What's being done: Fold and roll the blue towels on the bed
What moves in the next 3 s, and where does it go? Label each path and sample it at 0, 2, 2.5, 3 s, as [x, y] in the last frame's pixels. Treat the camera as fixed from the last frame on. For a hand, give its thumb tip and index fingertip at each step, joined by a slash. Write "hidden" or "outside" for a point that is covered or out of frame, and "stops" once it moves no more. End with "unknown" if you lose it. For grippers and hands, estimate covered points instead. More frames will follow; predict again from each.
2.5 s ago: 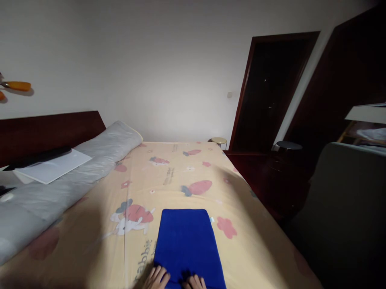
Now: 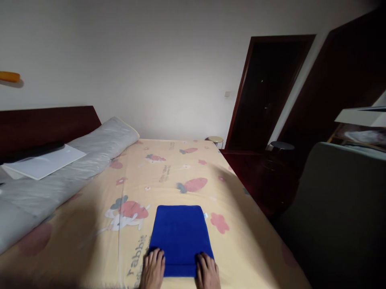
left hand: [162, 260]/[165, 252] [155, 258]/[162, 247] [167, 274]/[178, 265] [148, 271]/[160, 265]

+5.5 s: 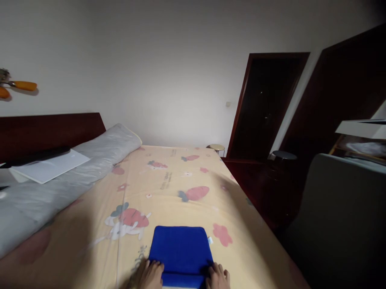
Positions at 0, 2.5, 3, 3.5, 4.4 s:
blue towel: [181, 256] [181, 253] [180, 247] [181, 253] [179, 254]
left hand: [154, 279]/[163, 268] [161, 266]/[165, 258] [156, 258]/[159, 248] [153, 277]/[167, 264] [153, 262]/[156, 254]

